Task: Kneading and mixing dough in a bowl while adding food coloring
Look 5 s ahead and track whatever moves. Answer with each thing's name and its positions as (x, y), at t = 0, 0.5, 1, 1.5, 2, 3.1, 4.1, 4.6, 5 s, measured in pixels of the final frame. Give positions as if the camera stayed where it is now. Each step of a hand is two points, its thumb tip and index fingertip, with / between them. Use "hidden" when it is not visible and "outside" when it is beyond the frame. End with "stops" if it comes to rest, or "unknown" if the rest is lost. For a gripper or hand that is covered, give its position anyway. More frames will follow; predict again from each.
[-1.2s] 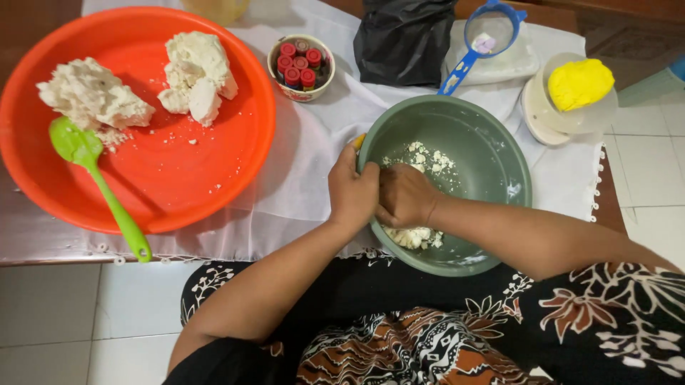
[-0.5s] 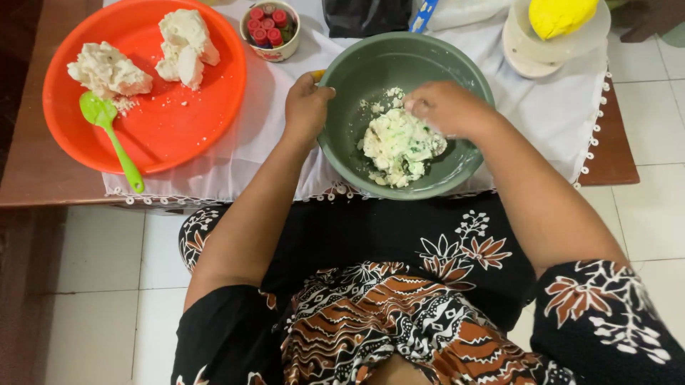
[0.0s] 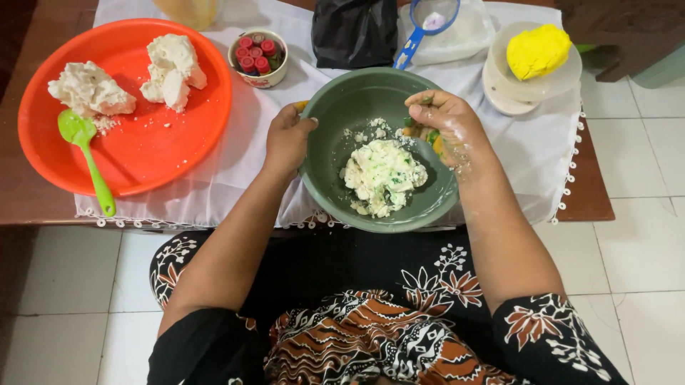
green plastic mixing bowl: (381, 150) (377, 143) (374, 142) (373, 141) (378, 142) (385, 140) stops
left hand: (313, 121)/(311, 105) (313, 118)/(310, 103) (312, 117)/(308, 103) (311, 117)/(308, 103) (318, 119)/(313, 104) (320, 121)/(319, 104) (321, 111)/(293, 75) (428, 110)/(403, 66) (429, 150)/(419, 80)
right hand: (414, 108)/(413, 101) (420, 93)/(415, 93) (431, 80)/(413, 110) (405, 105)/(412, 123) (420, 81)/(422, 122) (398, 74)/(396, 118) (398, 77)/(385, 92) (414, 48)/(387, 48) (437, 52)/(390, 49)

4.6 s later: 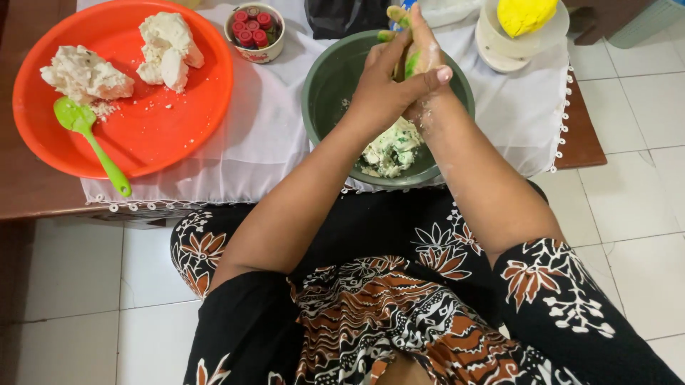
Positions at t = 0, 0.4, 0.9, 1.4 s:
left hand: (444, 76)/(410, 32) (443, 120)/(429, 46) (438, 99)/(423, 62) (437, 139)/(417, 57)
right hand: (423, 9)/(392, 13) (450, 12)/(395, 14) (432, 21)/(387, 29) (433, 20)/(384, 28)

